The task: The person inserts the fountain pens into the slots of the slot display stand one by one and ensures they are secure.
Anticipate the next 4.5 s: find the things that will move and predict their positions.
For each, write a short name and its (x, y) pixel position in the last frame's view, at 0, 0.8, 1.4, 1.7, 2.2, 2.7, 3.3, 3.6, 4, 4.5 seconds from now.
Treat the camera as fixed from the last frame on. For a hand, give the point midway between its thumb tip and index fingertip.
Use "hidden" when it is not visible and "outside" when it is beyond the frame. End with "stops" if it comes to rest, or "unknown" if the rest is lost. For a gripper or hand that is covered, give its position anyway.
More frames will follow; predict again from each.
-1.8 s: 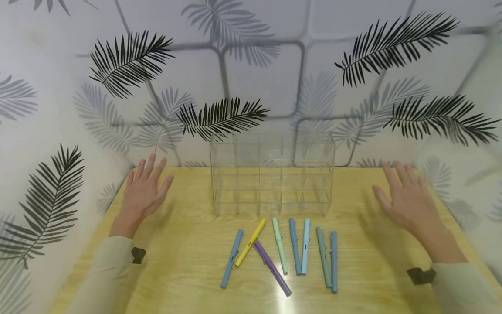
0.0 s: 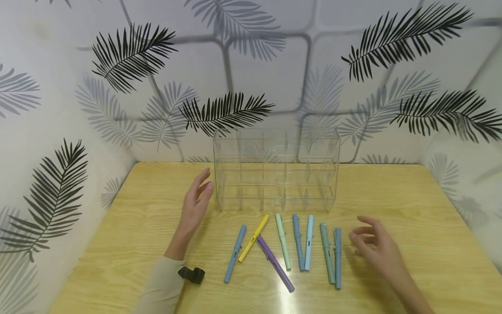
blue fountain pen: (338, 258) (338, 258) (341, 259) (343, 258) (341, 255) (345, 252) (342, 230) (335, 222) (313, 214) (290, 195)
left hand: (216, 175) (224, 181) stops
right hand: (347, 219) (331, 235) (332, 236) (332, 238) (328, 233) (332, 228) (330, 209) (323, 204) (308, 198) (295, 173)

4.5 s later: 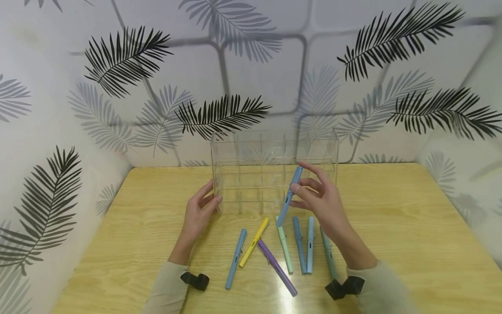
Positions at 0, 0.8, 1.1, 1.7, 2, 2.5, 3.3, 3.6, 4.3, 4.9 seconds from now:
blue fountain pen: (289, 196) (276, 138) (268, 119) (257, 120) (254, 131) (258, 136) stops
right hand: (294, 174) (287, 121) (281, 103) (267, 106) (263, 115) (270, 121) (270, 122) (277, 116) (298, 156) (296, 203)

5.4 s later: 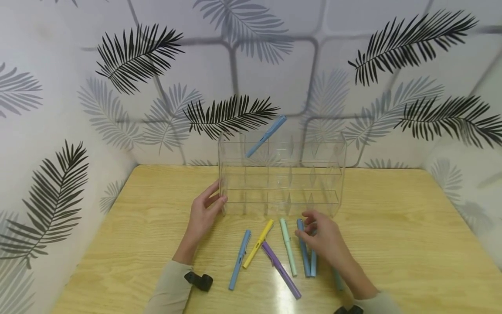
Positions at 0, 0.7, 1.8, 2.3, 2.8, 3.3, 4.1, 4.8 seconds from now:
blue fountain pen: (304, 248) (303, 248) (319, 220) (308, 191) (309, 147) (311, 121) (292, 126) (289, 135)
pale blue fountain pen: (314, 249) (317, 253) (323, 253) stops
right hand: (297, 219) (295, 223) (303, 192) (309, 171) (320, 131) (324, 109) (304, 113) (300, 120)

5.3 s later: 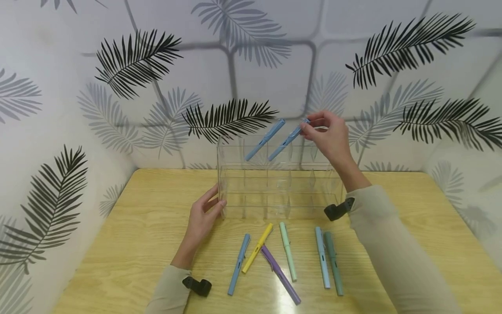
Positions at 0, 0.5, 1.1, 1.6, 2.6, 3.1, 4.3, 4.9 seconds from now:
blue fountain pen: (238, 264) (238, 264) (238, 264) (238, 264) (238, 264) (238, 263) (234, 265) (251, 239)
right hand: (301, 126) (309, 122) (294, 168) (267, 204) (247, 237) (245, 238) (247, 243) (267, 220)

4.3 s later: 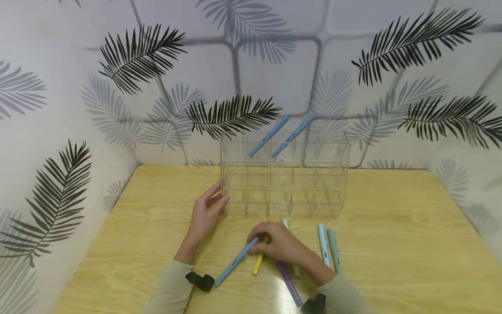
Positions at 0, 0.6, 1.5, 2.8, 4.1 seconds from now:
blue fountain pen: (237, 261) (254, 236) (300, 209) (337, 130) (317, 135)
right hand: (250, 240) (270, 217) (301, 181) (345, 111) (324, 120)

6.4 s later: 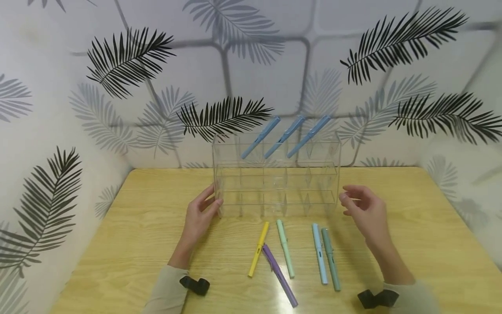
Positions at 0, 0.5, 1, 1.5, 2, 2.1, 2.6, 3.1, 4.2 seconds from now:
dark green fountain pen: (331, 259) (331, 259) (331, 259) (333, 260) (330, 249) (330, 247) (323, 231) (316, 220) (279, 165)
right hand: (335, 190) (328, 211) (322, 226) (316, 231) (319, 218) (319, 215) (313, 201) (308, 189) (288, 144)

